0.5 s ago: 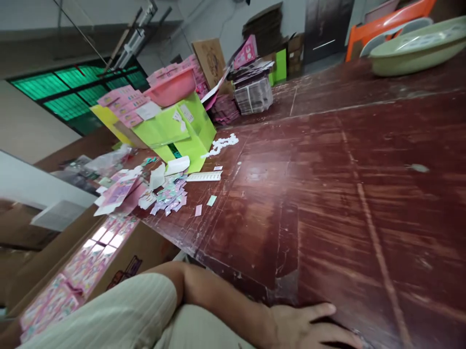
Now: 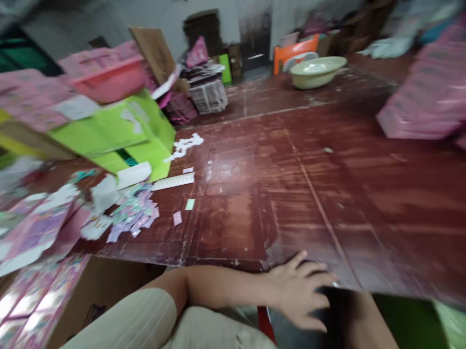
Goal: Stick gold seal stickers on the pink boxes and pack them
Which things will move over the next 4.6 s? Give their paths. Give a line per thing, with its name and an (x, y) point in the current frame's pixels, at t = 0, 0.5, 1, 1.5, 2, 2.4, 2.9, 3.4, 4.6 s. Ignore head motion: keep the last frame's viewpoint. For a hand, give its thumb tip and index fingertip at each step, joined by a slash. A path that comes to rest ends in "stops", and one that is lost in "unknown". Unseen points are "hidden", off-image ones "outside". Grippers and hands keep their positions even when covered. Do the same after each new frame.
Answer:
yellow and black pen: hidden hidden outside (282, 266) (267, 260) (253, 254) (226, 219) (238, 236) (239, 241)
white backing paper sheet: hidden hidden (369, 325) (242, 224) (226, 236) (226, 232) (215, 235) (222, 230) (221, 229)
left hand: (322, 327)/(322, 298) (316, 311)/(322, 304) (305, 306)/(307, 260) (202, 219)/(202, 213) (228, 246)/(228, 239) (232, 259)/(224, 225) (202, 244)/(202, 246) (216, 256)/(218, 230) (220, 256)/(215, 227)

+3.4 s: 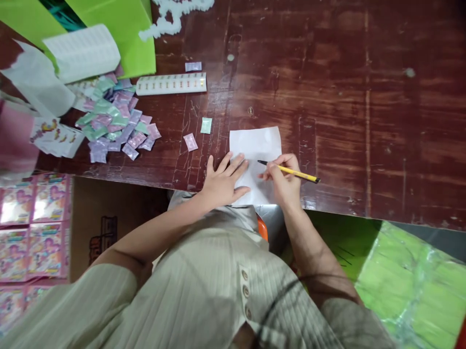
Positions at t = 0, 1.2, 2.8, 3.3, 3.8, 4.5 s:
pink printed toy box: hidden hidden (43, 327) (43, 327) (43, 327) (64, 307)
white backing paper sheet: (255, 163) (255, 161) outside outside outside outside
left hand: (247, 188)/(249, 162) (252, 188)/(247, 159) outside outside outside outside
right hand: (268, 161)/(274, 161) (265, 170)/(266, 173) outside/(8, 89) unknown

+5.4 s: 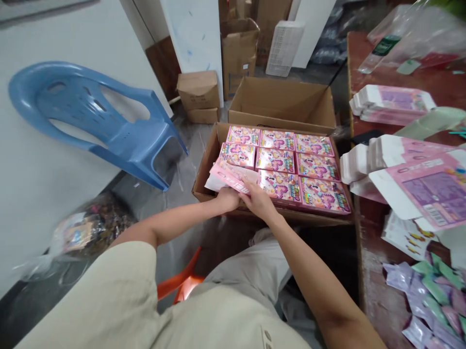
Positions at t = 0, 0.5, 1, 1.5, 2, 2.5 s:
empty cardboard carton: (282, 105) (282, 105) (282, 105) (285, 102) (246, 103) (204, 109)
left hand: (243, 198)/(239, 194) (231, 223)/(231, 218) (205, 132)/(202, 127) (255, 120)/(255, 112) (224, 120)/(218, 120) (209, 130)/(203, 133)
right hand: (241, 191)/(240, 176) (251, 194)/(254, 181) (295, 213)/(318, 204) (278, 208)/(298, 193) (279, 210)/(296, 193) (283, 208)/(296, 196)

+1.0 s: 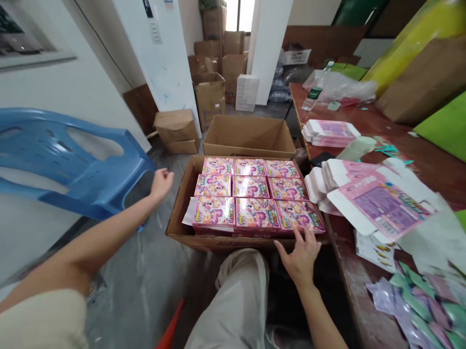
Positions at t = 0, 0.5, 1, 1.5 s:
empty cardboard carton: (249, 137) (253, 135) (219, 138) (180, 147)
left hand: (181, 169)/(177, 164) (229, 151)/(228, 145) (201, 153)/(196, 154) (186, 165)/(180, 167)
right hand: (278, 241)/(297, 228) (262, 238)/(277, 219) (263, 240)/(276, 220) (266, 238)/(277, 222)

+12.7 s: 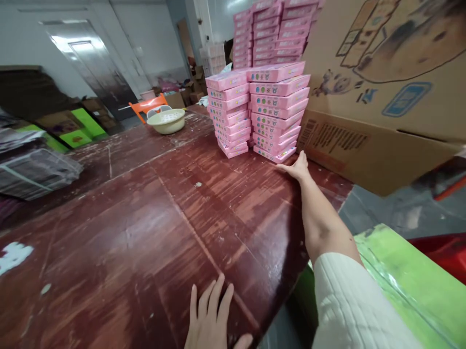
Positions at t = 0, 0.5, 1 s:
stack of pink boxes: (277, 113) (279, 113) (282, 129)
right hand: (275, 166)/(302, 151) (272, 162)/(298, 143) (280, 179)/(303, 157)

